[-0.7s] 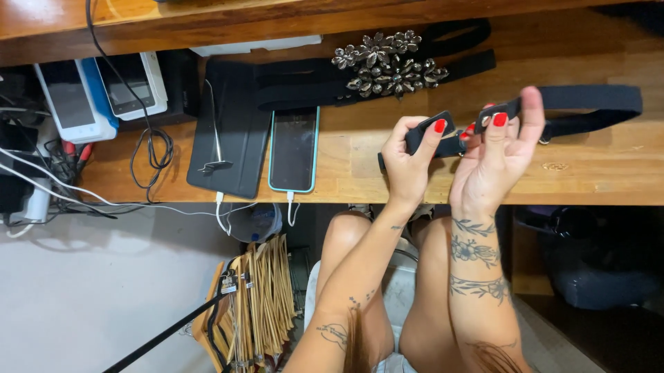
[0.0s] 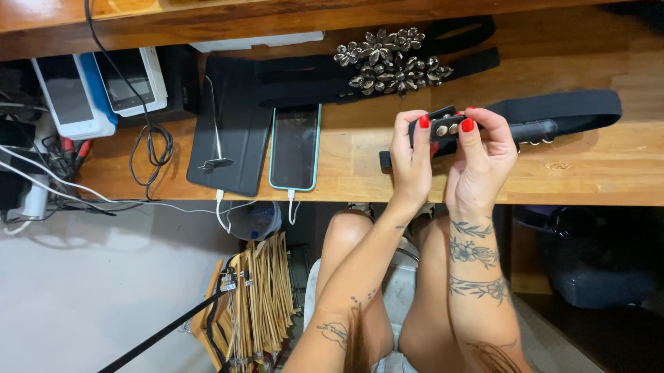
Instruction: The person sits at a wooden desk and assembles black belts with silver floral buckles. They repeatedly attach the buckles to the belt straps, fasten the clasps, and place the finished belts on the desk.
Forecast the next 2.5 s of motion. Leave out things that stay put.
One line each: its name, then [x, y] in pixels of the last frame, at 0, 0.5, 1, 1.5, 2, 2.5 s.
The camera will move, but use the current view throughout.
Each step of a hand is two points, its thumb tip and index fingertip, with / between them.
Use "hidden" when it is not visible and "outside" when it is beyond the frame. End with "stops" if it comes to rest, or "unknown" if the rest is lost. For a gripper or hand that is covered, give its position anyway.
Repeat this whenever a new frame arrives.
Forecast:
left hand: [420, 119]/[431, 115] [426, 117]/[436, 120] [449, 127]/[441, 124] [452, 129]/[444, 126] [439, 129]/[435, 129] [451, 129]/[447, 119]
right hand: [467, 119]/[473, 110] [454, 116]/[461, 115] [466, 117]/[483, 107] [466, 119]/[487, 105] [454, 121]/[469, 98] [458, 120]/[466, 108]

